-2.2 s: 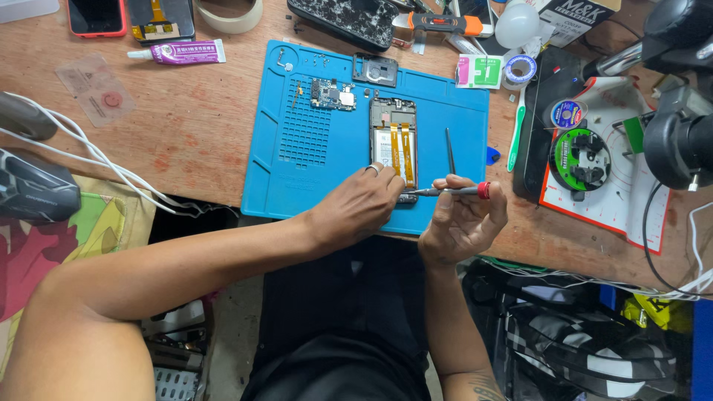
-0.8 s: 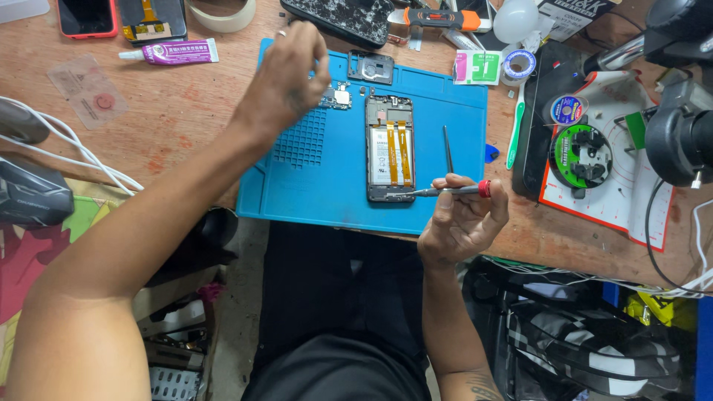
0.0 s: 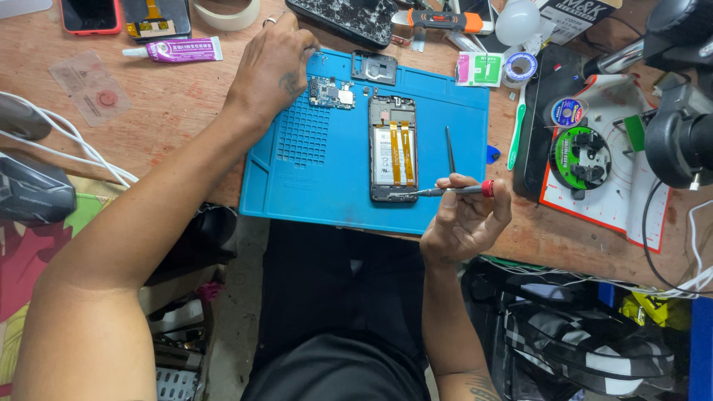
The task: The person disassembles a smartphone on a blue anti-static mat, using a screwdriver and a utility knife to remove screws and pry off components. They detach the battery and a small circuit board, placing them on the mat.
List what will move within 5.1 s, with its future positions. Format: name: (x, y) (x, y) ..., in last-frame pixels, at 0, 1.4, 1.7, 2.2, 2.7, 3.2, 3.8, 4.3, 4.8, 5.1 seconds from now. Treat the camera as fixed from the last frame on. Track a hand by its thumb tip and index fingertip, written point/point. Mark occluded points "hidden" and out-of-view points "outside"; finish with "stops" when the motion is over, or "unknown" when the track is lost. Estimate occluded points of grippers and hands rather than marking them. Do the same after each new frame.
red-capped precision screwdriver: (457, 190) (428, 197) (420, 198) (429, 196) (426, 197) (422, 197) (428, 200) (432, 194) (433, 195) (437, 199)
left hand: (309, 48)/(311, 51) (380, 207)/(377, 185) (379, 207)/(377, 186) (384, 215)/(377, 186) (382, 211)/(377, 185) (378, 213)/(376, 186) (381, 209)/(376, 182) (381, 207)/(376, 180) (378, 210)/(378, 143) (382, 215)/(385, 167)
right hand: (452, 195)/(502, 181) (414, 201)/(445, 193) (410, 200)/(434, 189) (423, 200)/(453, 184) (424, 202)/(451, 187) (413, 207)/(446, 192) (417, 204)/(446, 192) (426, 203)/(459, 185) stops

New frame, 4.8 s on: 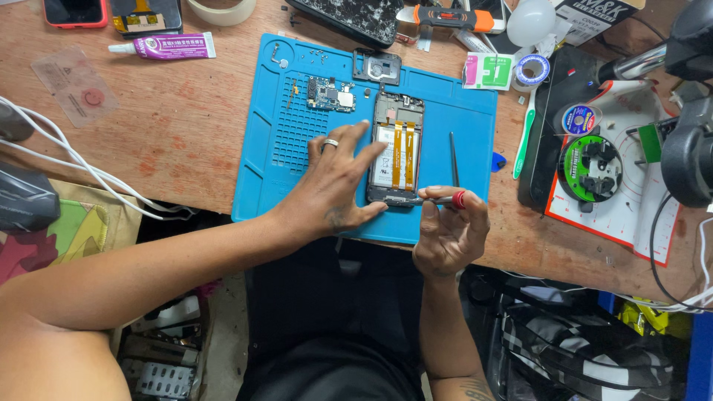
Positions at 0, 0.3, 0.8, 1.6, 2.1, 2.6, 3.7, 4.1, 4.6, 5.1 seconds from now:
red-capped precision screwdriver: (438, 200) (441, 204) (438, 195) (442, 201) (465, 207) (475, 202) (466, 202) stops
left hand: (379, 212)/(380, 142) (383, 217)/(387, 168) (396, 216)/(383, 169) (405, 210)/(399, 201) (403, 208)/(401, 199) (399, 157)/(392, 156) (366, 139)/(364, 131) (386, 207)/(379, 180) stops
right hand: (428, 206)/(467, 191) (428, 209)/(469, 195) (431, 203)/(468, 180) (431, 207)/(468, 192) (469, 211)/(518, 200) (480, 205)/(529, 194) (464, 206)/(506, 195) stops

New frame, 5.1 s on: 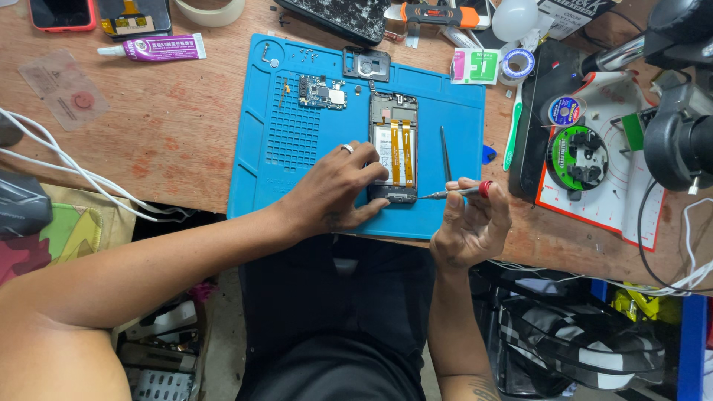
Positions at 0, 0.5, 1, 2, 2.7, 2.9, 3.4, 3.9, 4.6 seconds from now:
right hand: (452, 196)/(493, 186) (432, 200)/(467, 184) (450, 200)/(485, 185) (442, 203)/(469, 197) (434, 207)/(473, 193) (444, 205)/(474, 189) (451, 207)/(482, 196) (452, 207)/(484, 193) (447, 202)/(489, 196)

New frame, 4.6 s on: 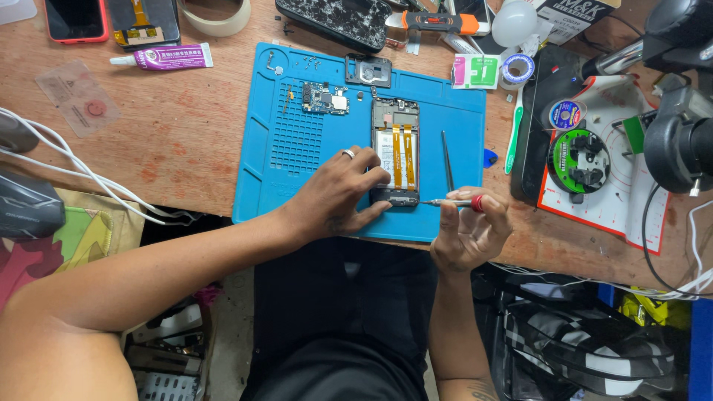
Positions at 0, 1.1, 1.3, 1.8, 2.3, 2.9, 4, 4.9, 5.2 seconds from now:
red-capped precision screwdriver: (455, 203) (467, 197) (479, 200) stops
left hand: (385, 207)/(379, 183) (389, 203)/(383, 179) (412, 207)/(406, 197) (404, 205)/(403, 201) (397, 210)/(406, 202) (401, 203)/(406, 194) stops
right hand: (446, 204)/(487, 196) (463, 203)/(519, 194) (477, 202)/(536, 199) (476, 203)/(535, 196) (478, 203)/(536, 198) (477, 202)/(533, 196) (474, 203)/(528, 194) stops

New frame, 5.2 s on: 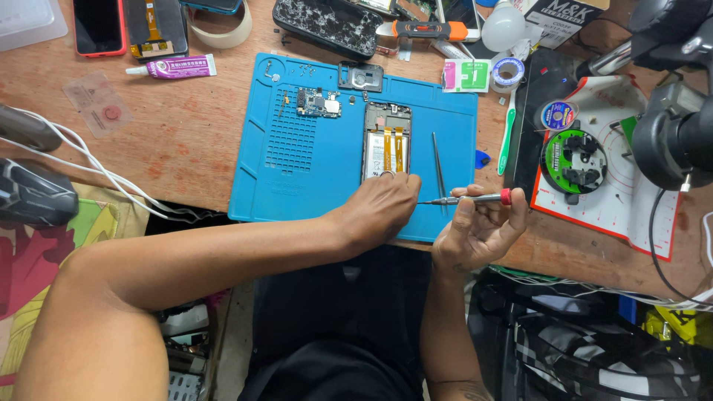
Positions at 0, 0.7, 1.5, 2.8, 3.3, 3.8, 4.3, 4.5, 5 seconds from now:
red-capped precision screwdriver: (467, 199) (465, 198) (465, 201) (464, 194) (464, 196) (457, 185) (457, 136) (453, 140) (440, 144)
left hand: (398, 202)/(402, 196) (404, 201)/(405, 195) (402, 208)/(401, 198) (298, 64)/(290, 67) (295, 56)/(294, 63) (368, 191)/(361, 180) (377, 216)/(370, 191) (377, 212)/(372, 190) (376, 210)/(368, 193)
right hand: (468, 202)/(520, 191) (469, 201)/(519, 188) (470, 203)/(521, 188) (472, 200)/(520, 183) (472, 201)/(519, 183) (465, 185)/(511, 159) (453, 146)/(467, 115) (449, 151)/(464, 119) (412, 193)/(421, 184)

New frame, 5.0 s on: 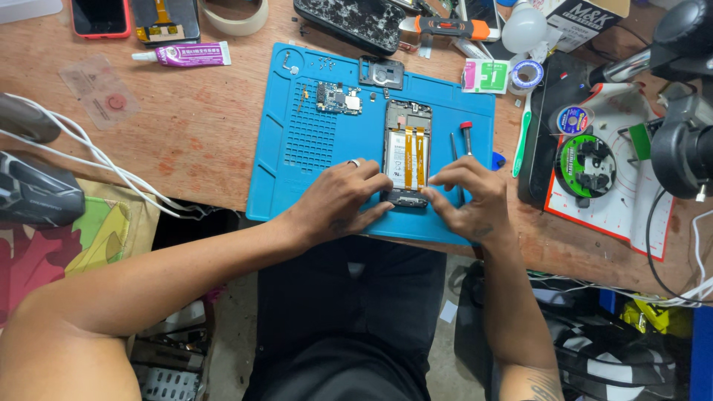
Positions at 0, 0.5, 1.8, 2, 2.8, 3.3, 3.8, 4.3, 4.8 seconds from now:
small black speaker cover: (405, 199) (401, 200) (402, 201) (403, 201) (404, 201) (405, 195) (401, 194) (385, 187) (338, 142)
left hand: (389, 208)/(381, 190) (388, 210)/(381, 191) (389, 211)/(382, 192) (390, 212)/(384, 193) (390, 211)/(385, 192) (393, 204)/(387, 189) (391, 199)/(384, 193) (387, 178)/(384, 148) (343, 122)/(352, 110)
right hand: (425, 192)/(435, 183) (406, 215)/(424, 193) (409, 219)/(429, 197) (409, 219)/(430, 197) (408, 217)/(429, 197) (417, 212)/(426, 187) (424, 196)/(433, 185) (398, 171)/(396, 150) (398, 159)/(404, 145)

